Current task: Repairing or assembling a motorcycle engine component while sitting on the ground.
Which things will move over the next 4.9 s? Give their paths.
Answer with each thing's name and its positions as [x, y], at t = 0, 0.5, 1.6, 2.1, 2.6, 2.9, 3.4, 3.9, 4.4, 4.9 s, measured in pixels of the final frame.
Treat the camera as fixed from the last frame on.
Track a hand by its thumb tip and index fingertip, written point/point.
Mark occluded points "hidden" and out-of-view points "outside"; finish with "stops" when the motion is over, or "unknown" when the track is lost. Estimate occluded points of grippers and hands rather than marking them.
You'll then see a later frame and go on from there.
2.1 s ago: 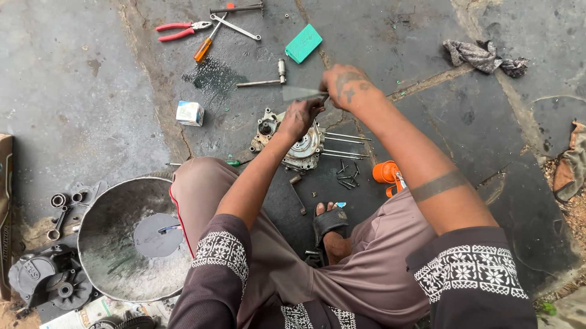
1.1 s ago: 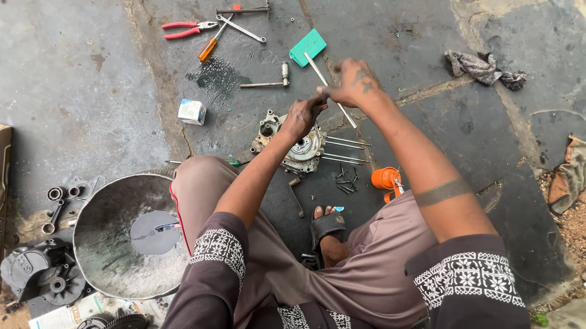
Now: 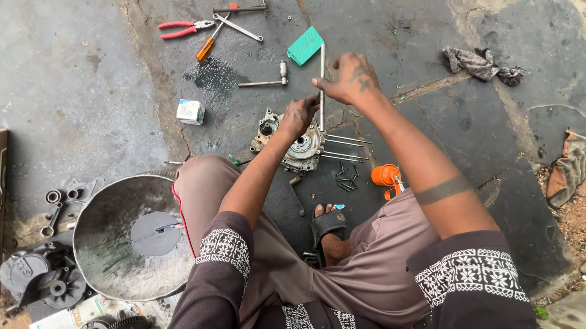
right hand: [325, 77]/[333, 73] [326, 92]/[322, 88] [333, 93]/[331, 88] [326, 94]/[330, 84] [321, 80]/[338, 78] [328, 89]/[324, 85] [326, 83]/[321, 82] [330, 94]/[334, 88] [322, 91]/[341, 94] [328, 74]/[336, 76]

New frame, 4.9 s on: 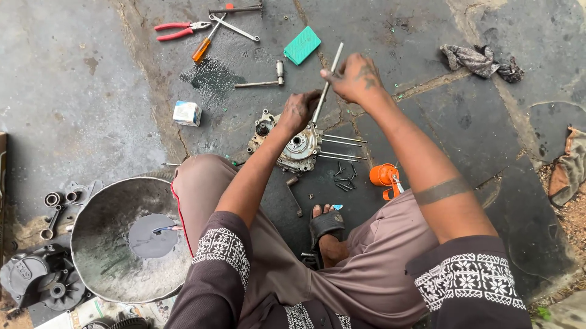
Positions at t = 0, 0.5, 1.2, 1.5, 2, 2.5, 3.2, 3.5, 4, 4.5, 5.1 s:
left hand: [319, 99]/[322, 94] [325, 102]/[323, 97] [321, 103]/[320, 100] [321, 102]/[320, 99] [322, 104]/[320, 100] [323, 106]/[319, 105] [321, 103]/[319, 95] [321, 101]/[316, 100] stops
right hand: [328, 74]/[335, 76] [333, 80]/[328, 72] [319, 77]/[335, 74] [331, 89]/[328, 87] [324, 92]/[334, 80] [319, 96]/[336, 89] [330, 89]/[326, 85] [319, 86]/[335, 74] [325, 83]/[321, 69] [324, 79]/[316, 77] [327, 78]/[320, 75]

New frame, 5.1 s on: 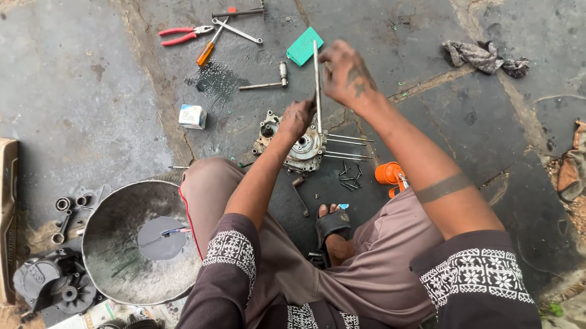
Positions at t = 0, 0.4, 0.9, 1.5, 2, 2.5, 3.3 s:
silver T-handle socket wrench: [318, 89] [318, 89] [326, 89] [323, 87] [319, 86] [323, 82] [333, 87]
right hand: [326, 79]/[320, 76] [318, 89]/[314, 85] [319, 87]/[336, 85] [317, 84]/[336, 97] [324, 70]/[332, 78] [329, 80]/[330, 76] [327, 85]/[338, 72]

